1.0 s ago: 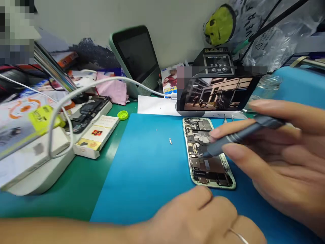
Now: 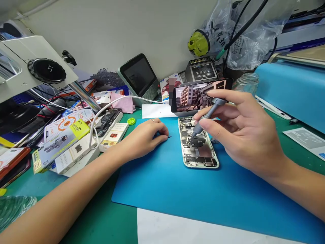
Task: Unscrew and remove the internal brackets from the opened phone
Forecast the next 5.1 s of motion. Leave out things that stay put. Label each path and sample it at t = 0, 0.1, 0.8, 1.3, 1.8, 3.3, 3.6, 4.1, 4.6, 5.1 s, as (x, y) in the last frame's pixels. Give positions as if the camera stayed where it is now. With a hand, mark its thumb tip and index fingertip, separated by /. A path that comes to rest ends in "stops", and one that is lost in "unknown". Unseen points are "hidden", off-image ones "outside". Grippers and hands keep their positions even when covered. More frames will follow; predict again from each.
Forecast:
dark gray precision screwdriver: (207, 118) (206, 117) (206, 118) (207, 117) (208, 116) (210, 121) (220, 122) (220, 126) (220, 125) (219, 122)
small silver metal bracket: (170, 137) (170, 137) (170, 137) (170, 137) (170, 137) (170, 137) (170, 137) (170, 137) (176, 145) hidden
left hand: (166, 135)/(167, 138) (167, 136)/(167, 138) (170, 137)/(170, 140) (181, 134)/(180, 137) (185, 137)/(176, 136) (175, 139)/(174, 142) (177, 142)/(178, 146) (167, 142)/(174, 142) (170, 141)/(172, 146) (178, 144)/(179, 150)
right hand: (200, 120)/(204, 95) (199, 120)/(204, 94) (200, 120)/(206, 95) (201, 119)/(206, 92) (201, 117)/(207, 91) (210, 116)/(216, 91) (218, 124)/(226, 98) (212, 128)/(220, 102) (213, 128)/(220, 101) (212, 127)/(220, 99)

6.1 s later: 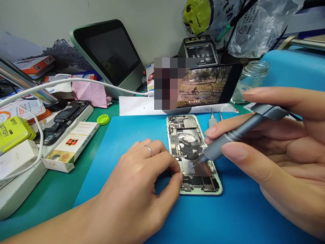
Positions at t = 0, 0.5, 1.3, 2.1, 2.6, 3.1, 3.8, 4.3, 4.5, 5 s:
dark gray precision screwdriver: (238, 134) (235, 135) hidden hidden hidden (203, 160) (187, 170) hidden (192, 173) (179, 170)
left hand: (178, 167)/(178, 180) (174, 166)/(178, 175) (164, 152)/(160, 159) (167, 154)/(158, 161) (169, 156)/(159, 162) (169, 156)/(158, 162) (168, 157)/(162, 164) (168, 155)/(158, 167) (169, 156)/(161, 166) (168, 156)/(160, 163)
right hand: (216, 140)/(233, 92) (223, 142)/(246, 90) unknown

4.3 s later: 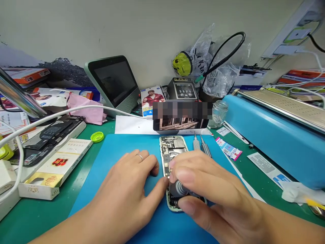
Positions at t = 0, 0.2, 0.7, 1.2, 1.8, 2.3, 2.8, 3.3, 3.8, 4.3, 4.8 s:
dark gray precision screwdriver: (183, 189) (187, 185) (178, 184) (179, 184) (182, 180) (193, 175) (189, 175) (187, 178) (180, 180) (184, 180) (180, 185)
left hand: (162, 173)/(153, 185) (163, 173)/(154, 184) (162, 173)/(154, 181) (160, 173)/(154, 182) (162, 172)/(157, 178) (163, 176)/(153, 181) (163, 174)/(154, 181) (163, 174)/(154, 180) (162, 173)/(156, 179) (162, 174)/(157, 180) (162, 173)/(153, 183)
right hand: (188, 199)/(169, 180) (191, 194)/(171, 174) (187, 189)/(167, 167) (187, 185)/(163, 167) (179, 191)/(170, 161) (190, 184)/(188, 152) (186, 183)/(182, 152) (185, 187)/(185, 157) (179, 188)/(172, 152) (185, 189)/(176, 159) (185, 187)/(167, 165)

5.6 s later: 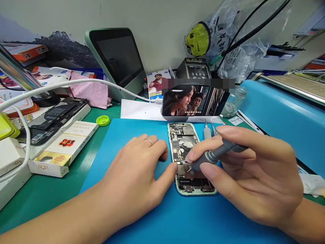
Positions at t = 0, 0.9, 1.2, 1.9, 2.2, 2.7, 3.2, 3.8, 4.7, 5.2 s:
dark gray precision screwdriver: (214, 155) (209, 159) (208, 159) (213, 154) (208, 152) (211, 177) (225, 178) (224, 162) (218, 166) (229, 172)
right hand: (204, 166)/(222, 126) (199, 170)/(205, 135) (199, 170)/(205, 135) (202, 164)/(218, 127) (198, 162)/(205, 127) (205, 184)/(206, 170) (210, 183)/(210, 175) (201, 173)/(210, 167) (197, 171)/(200, 168) (210, 177)/(212, 168)

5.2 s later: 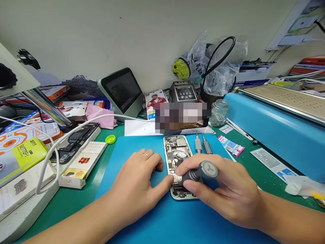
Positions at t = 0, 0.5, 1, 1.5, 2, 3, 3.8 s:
dark gray precision screwdriver: (197, 174) (196, 175) (199, 186) (216, 187) (220, 196) (211, 199) (222, 210)
right hand: (187, 179)/(184, 172) (190, 180)/(188, 159) (191, 191)/(185, 176) (223, 203)/(191, 180) (202, 181)/(223, 205) (214, 221)/(195, 190) (198, 189)/(192, 192)

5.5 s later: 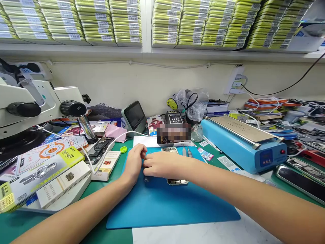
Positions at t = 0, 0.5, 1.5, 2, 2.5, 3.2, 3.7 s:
dark gray precision screwdriver: (147, 174) (153, 168) (153, 168) (150, 166) hidden hidden hidden
left hand: (147, 141)/(147, 147) (149, 142)/(148, 150) (162, 164)/(156, 173) (156, 166)/(159, 167) (162, 166)/(164, 171) (160, 167)/(161, 169) (151, 164)/(158, 166)
right hand: (151, 175)/(148, 171) (169, 159)/(166, 162) (188, 157)/(190, 160) (188, 156)/(189, 159) stops

